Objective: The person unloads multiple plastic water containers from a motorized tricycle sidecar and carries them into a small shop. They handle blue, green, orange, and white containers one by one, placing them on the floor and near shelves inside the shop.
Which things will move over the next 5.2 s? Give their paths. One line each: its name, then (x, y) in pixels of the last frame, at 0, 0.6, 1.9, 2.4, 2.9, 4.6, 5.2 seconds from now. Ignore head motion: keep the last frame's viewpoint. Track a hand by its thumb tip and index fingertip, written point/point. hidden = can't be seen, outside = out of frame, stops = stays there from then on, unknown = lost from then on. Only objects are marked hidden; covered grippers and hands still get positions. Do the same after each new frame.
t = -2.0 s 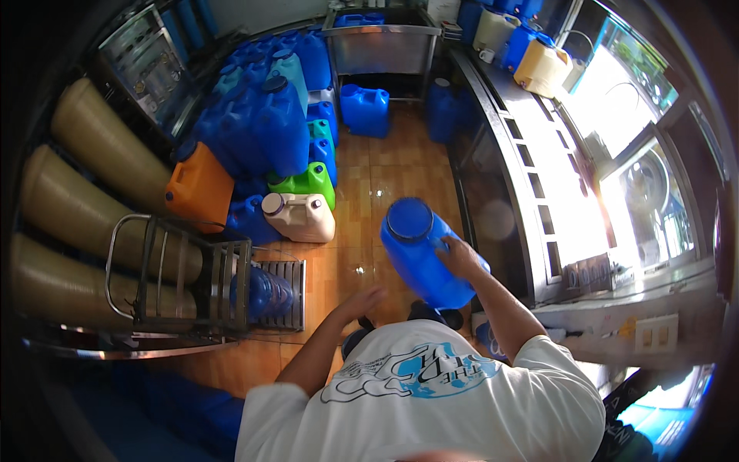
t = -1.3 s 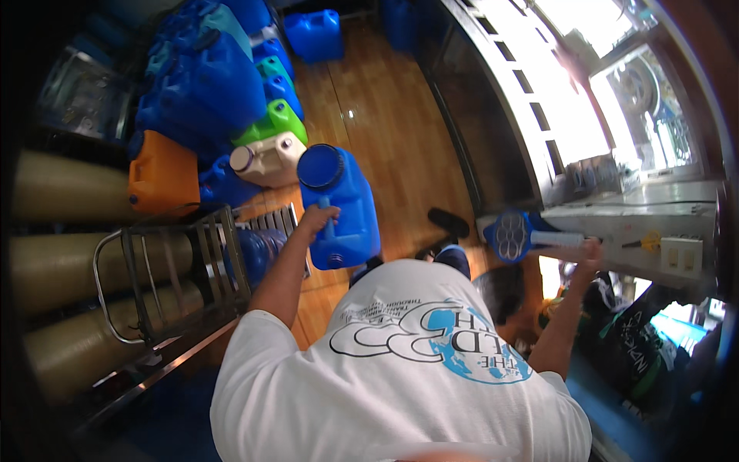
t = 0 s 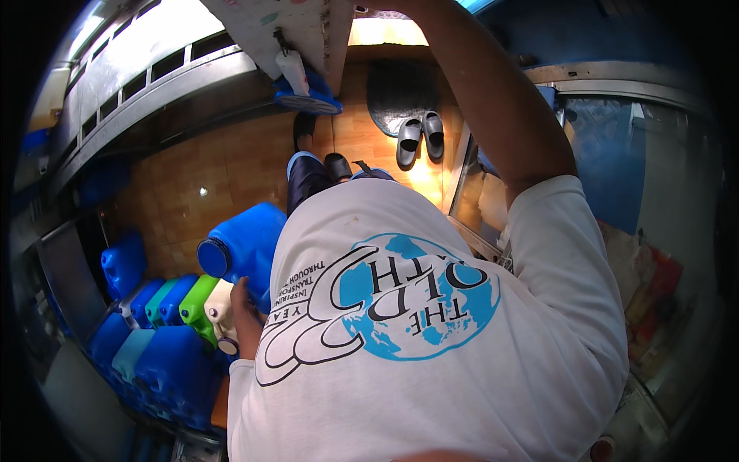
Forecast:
blue jerrycan with dark-rimmed cap: (247, 247) (234, 268) (216, 376) (211, 375) hidden hidden hidden
metal-framed glass door: (554, 191) (554, 191) (554, 191) (554, 191) (554, 191) (545, 232) (584, 235)
yellowish pull cord: hidden hidden hidden hidden (539, 309) (554, 321) (575, 332)
left hand: (254, 291)/(249, 280) (232, 290)/(233, 290) (209, 402)/(209, 396) (193, 393)/(197, 393) (205, 304)/(202, 301) (604, 352)/(614, 331) (632, 316)/(654, 291)
right hand: outside (349, 78)/(349, 81) (333, 215)/(344, 206) (377, 265)/(384, 255) (460, 288)/(461, 287) (560, 317)/(561, 314) (574, 312)/(589, 310)

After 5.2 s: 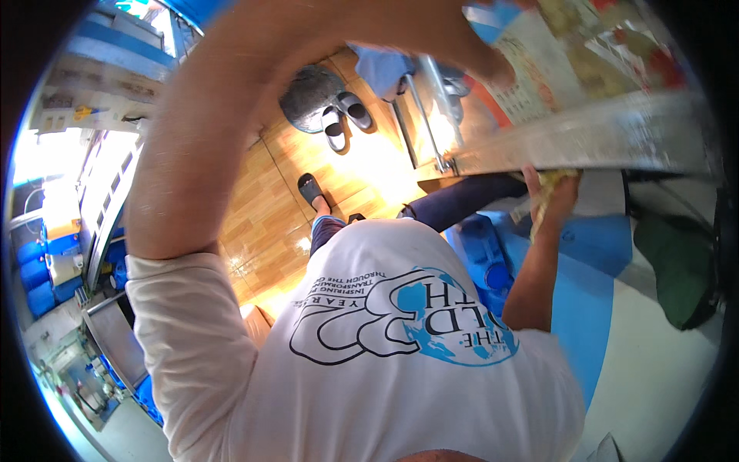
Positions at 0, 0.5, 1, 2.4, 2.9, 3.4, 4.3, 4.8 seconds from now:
metal-framed glass door: (525, 87) (504, 111) (501, 91) (504, 78) (511, 83) (511, 82) (507, 100) (512, 100)
yellowish pull cord: (545, 191) (526, 196) (530, 186) (525, 197) (537, 200) (530, 199) (509, 188) (519, 191)
right hand: (525, 162)/(561, 147) (550, 173)/(576, 187) (567, 172)/(574, 188) (569, 184)/(570, 193) (578, 190)/(575, 194) (573, 188)/(571, 197) (557, 195)/(550, 216) (571, 192)/(565, 218)

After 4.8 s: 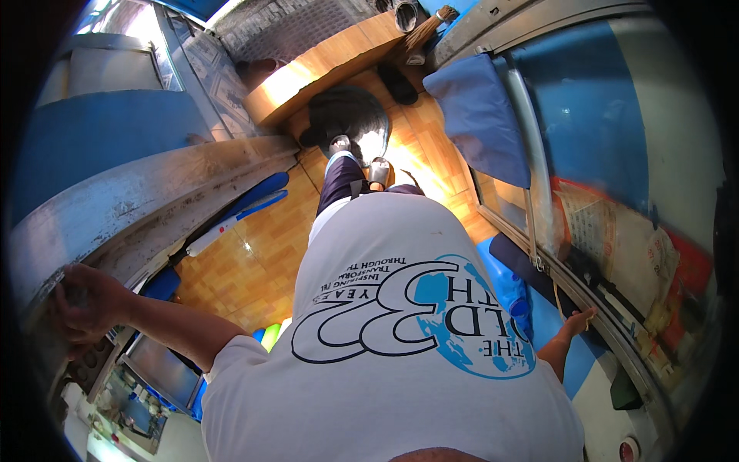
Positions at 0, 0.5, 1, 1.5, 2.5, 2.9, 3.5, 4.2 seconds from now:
metal-framed glass door: (572, 179) (572, 181) (562, 198) (502, 261) (536, 224) (566, 200) (564, 176) (564, 174)
yellowish pull cord: (563, 312) (564, 311) (550, 325) (457, 333) (497, 324) (519, 279) (515, 202) (513, 195)
left hand: (67, 262)/(61, 282) (65, 262)/(61, 282) (75, 259)/(62, 268) (247, 316)/(240, 309) (252, 239)/(246, 229) (249, 169)/(244, 159) (248, 144)/(248, 140) (249, 146)/(243, 143)
right hand: (593, 307)/(583, 312) (594, 306)/(590, 309) (566, 313)/(568, 313) (454, 322)/(467, 313) (507, 319)/(514, 314) (504, 285)/(505, 290) (510, 206)/(527, 206) (509, 201)/(515, 206)

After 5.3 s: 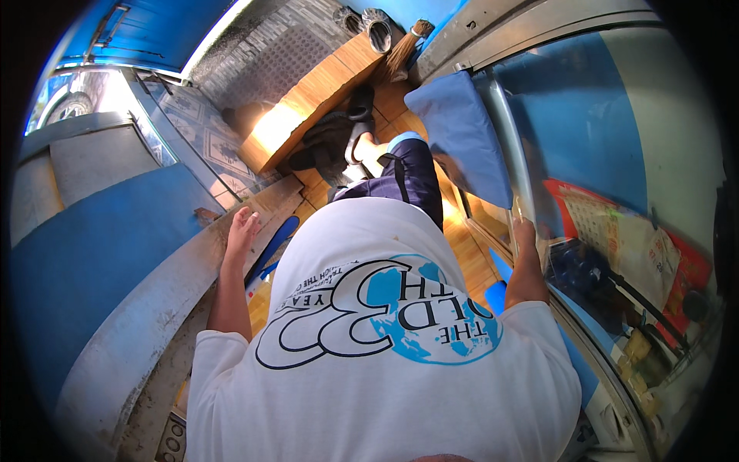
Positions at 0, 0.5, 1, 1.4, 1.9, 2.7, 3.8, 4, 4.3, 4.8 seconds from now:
metal-framed glass door: (566, 185) (563, 189) (558, 185) (559, 185) (564, 191) (573, 213) (578, 218) (580, 219) (577, 220) (573, 235)
left hand: (255, 214)/(249, 208) (255, 213)/(249, 206) (241, 208)/(241, 204) (237, 207)/(238, 204) (223, 214)/(224, 209) (195, 245)/(192, 230) (192, 241)/(186, 227) (195, 241)/(187, 227) (194, 239)/(187, 226) (193, 235)/(182, 223)

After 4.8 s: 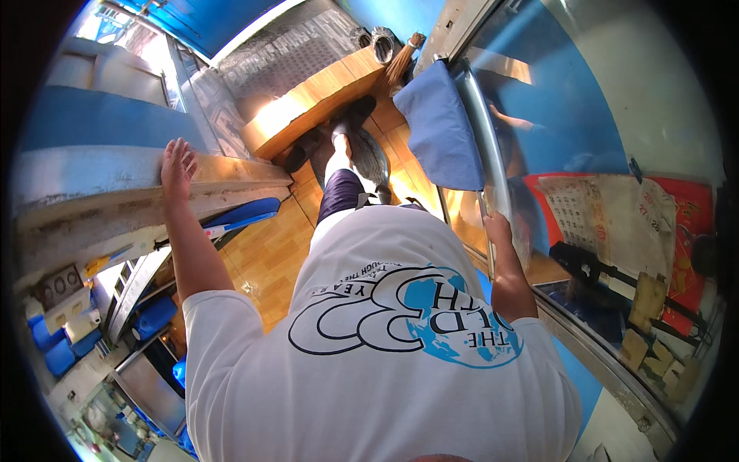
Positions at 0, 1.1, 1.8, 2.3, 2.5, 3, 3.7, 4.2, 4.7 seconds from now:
metal-framed glass door: (540, 173) (400, 88) stops
blue jerrycan with blue cap: hidden (196, 377) (196, 377) (196, 377) (196, 377) (196, 377) (195, 376) (193, 386) (221, 377)
blue jerrycan with blue cap: hidden (153, 426) (153, 426) (153, 426) (153, 426) (153, 426) (156, 421) (156, 415) (139, 443)
left hand: (180, 141)/(176, 140) (274, 405)/(272, 403) (267, 400)/(275, 399) (242, 407)/(245, 407) (215, 420)/(220, 419) (202, 396)/(209, 396) (188, 379)/(195, 372) (193, 391)/(199, 388) (213, 380)/(224, 376)
right hand: (486, 216)/(490, 218) (303, 268)/(314, 266) (236, 275)/(241, 268) (162, 352)/(164, 347) (155, 368)/(153, 363) (147, 423)/(145, 424) (155, 427)/(153, 429) (157, 422)/(155, 423) (138, 453)/(137, 457)

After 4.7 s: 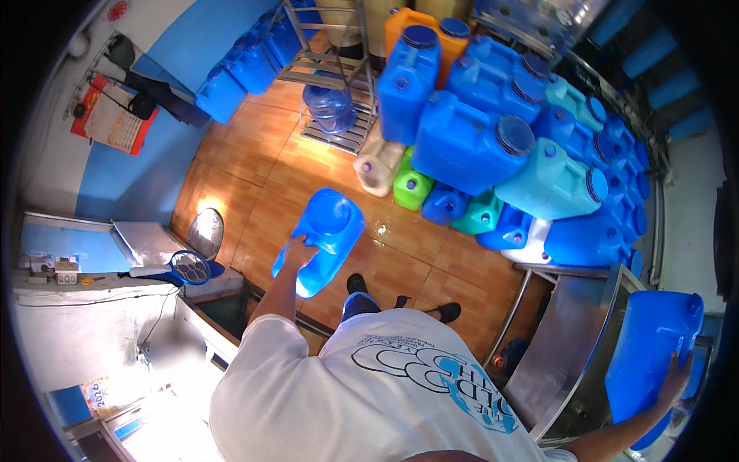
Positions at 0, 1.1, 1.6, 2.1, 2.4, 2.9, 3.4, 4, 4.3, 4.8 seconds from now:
blue jerrycan with blue cap: (320, 241) (211, 236) (184, 170) (180, 103) (190, 76) (215, 27) outside outside outside outside
blue jerrycan with blue cap: (652, 360) (233, 83) (218, 56) (228, 27) (235, 17) outside outside outside outside outside
left hand: (314, 249)/(305, 238) (200, 246)/(199, 247) (176, 171)/(171, 180) (171, 100)/(166, 106) (184, 72)/(182, 78) (209, 24)/(208, 26) outside outside outside outside
right hand: (678, 356)/(691, 353) (236, 63)/(242, 56) (216, 44)/(222, 40) (221, 22)/(229, 17) (234, 7)/(245, 4) outside outside outside outside outside

